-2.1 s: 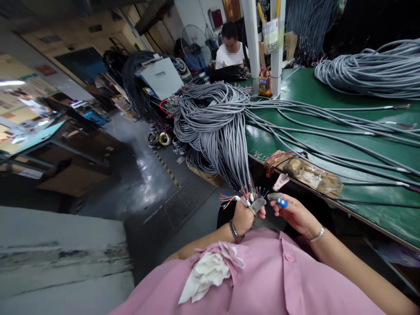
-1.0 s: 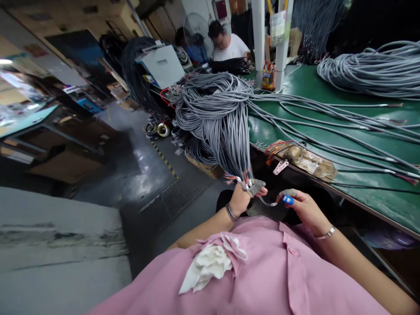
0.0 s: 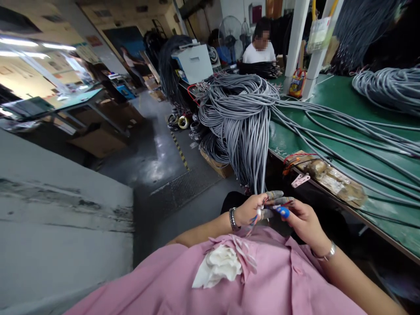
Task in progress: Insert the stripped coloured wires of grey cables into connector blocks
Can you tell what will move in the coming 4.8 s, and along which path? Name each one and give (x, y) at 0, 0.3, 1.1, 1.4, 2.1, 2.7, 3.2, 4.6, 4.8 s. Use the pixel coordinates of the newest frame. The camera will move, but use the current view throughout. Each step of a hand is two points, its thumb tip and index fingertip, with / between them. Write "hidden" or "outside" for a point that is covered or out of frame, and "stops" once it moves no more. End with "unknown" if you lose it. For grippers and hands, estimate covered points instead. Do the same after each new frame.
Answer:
bunch of grey cables with stripped coloured wires: (261, 208) (235, 188) (270, 195) (272, 192) (268, 190) (268, 188) (271, 195) (268, 185) (269, 186)
right hand: (281, 210)/(278, 208) (299, 216)/(296, 212) (287, 196)/(287, 199) (287, 195)/(287, 197) (288, 193)/(286, 195) (290, 192)/(286, 195) (279, 199)/(284, 202) (288, 191)/(285, 193) (287, 189)/(285, 194)

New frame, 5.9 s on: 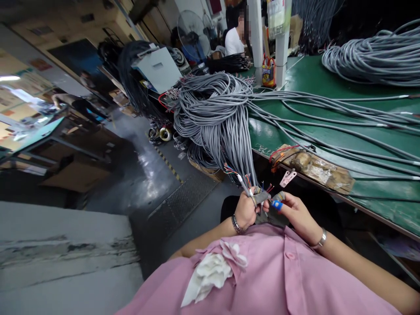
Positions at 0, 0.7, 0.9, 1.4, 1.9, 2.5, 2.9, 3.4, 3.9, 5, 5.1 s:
bunch of grey cables with stripped coloured wires: (252, 192) (253, 194) (252, 194) (254, 194) (257, 196) (257, 193) (257, 195) (254, 194) (263, 186) (261, 188) (261, 190)
left hand: (266, 192)/(266, 199) (269, 196)/(267, 203) (266, 194)/(265, 201) (272, 197)/(268, 205) (273, 202)/(267, 210) (272, 201)/(268, 209) (273, 200)/(268, 209) (269, 196)/(266, 204) (276, 192)/(273, 197) (274, 196)/(271, 202) (275, 197)/(271, 203)
right hand: (274, 203)/(274, 206) (275, 196)/(277, 198) (281, 194)/(281, 195) (275, 194)/(277, 198) (281, 198)/(276, 193) (281, 195)/(275, 191) (277, 202)/(278, 200) (285, 195)/(283, 196) (296, 172)/(283, 177) (300, 172)/(287, 180) (296, 174)/(286, 180)

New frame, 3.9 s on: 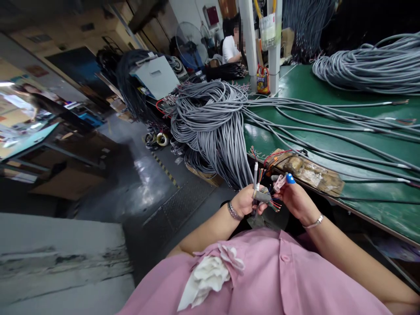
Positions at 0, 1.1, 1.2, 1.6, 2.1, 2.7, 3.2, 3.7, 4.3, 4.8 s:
left hand: (269, 196)/(267, 201) (268, 200)/(265, 205) (268, 201)/(264, 206) (269, 195)/(267, 203) (272, 193)/(273, 199) (275, 200)/(271, 208) (277, 198)/(272, 205) (276, 196)/(271, 205) stops

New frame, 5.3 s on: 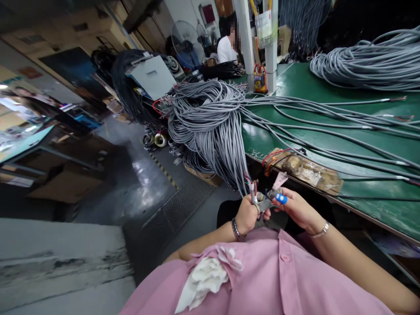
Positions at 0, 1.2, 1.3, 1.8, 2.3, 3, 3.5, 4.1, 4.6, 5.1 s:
bunch of grey cables with stripped coloured wires: (255, 197) (253, 193) (255, 192) (257, 192) (254, 194) (253, 195) (262, 205) (256, 201) (250, 198) (248, 197)
left hand: (270, 201)/(267, 210) (270, 196)/(266, 204) (272, 195)/(268, 202) (274, 195)/(269, 205) (270, 192)/(267, 201) (269, 195)/(266, 205) (280, 214)/(273, 218) (272, 205)/(270, 216) (264, 196)/(265, 204) (265, 196)/(263, 202)
right hand: (277, 195)/(275, 198) (291, 179)/(280, 186) (289, 176)/(278, 183) (292, 175)/(279, 182) (288, 178)/(279, 185) (291, 178)/(278, 186) (273, 202)/(272, 203) (271, 199)/(272, 203) (270, 198)/(273, 202) (281, 196)/(278, 202)

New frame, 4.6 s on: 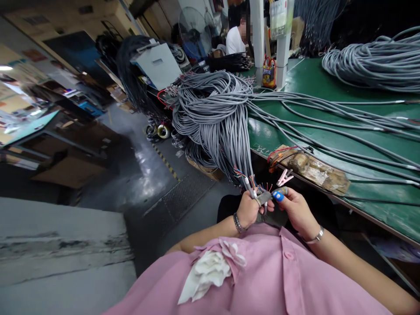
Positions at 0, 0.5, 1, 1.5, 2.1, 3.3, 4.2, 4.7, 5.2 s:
bunch of grey cables with stripped coloured wires: (254, 193) (253, 192) (261, 188) (260, 188) (258, 188) (258, 189) (264, 198) (257, 194) (253, 193)
left hand: (269, 192)/(269, 200) (270, 192)/(267, 198) (279, 192)/(273, 197) (278, 193)/(272, 199) (277, 192)/(271, 197) (275, 189)/(272, 197) (281, 206)/(275, 209) (274, 195)/(271, 203) (269, 192)/(266, 198)
right hand: (275, 194)/(277, 199) (287, 193)/(282, 199) (297, 175)/(280, 183) (298, 172)/(281, 180) (293, 173)/(283, 179) (293, 173)/(281, 177) (275, 198)/(274, 199) (278, 196)/(278, 197) (289, 188)/(283, 191)

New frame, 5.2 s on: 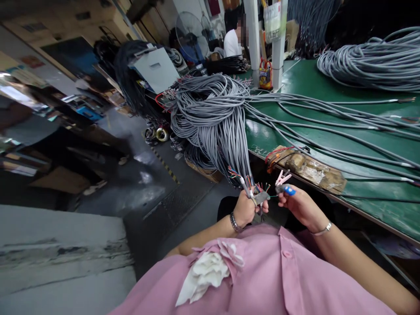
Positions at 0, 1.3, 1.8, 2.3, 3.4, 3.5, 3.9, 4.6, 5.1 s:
left hand: (267, 192)/(264, 198) (273, 198)/(269, 204) (272, 197)/(270, 208) (270, 192)/(269, 198) (273, 193)/(269, 201) (271, 193)/(268, 200) (270, 185)/(269, 192) (271, 190)/(269, 195) (270, 186)/(266, 189)
right hand: (286, 188)/(281, 191) (281, 194)/(279, 195) (276, 195)/(277, 196) (293, 179)/(281, 186) (295, 172)/(281, 180) (295, 172)/(281, 179) (289, 174)/(280, 180) (296, 172)/(282, 179) (288, 176)/(281, 181)

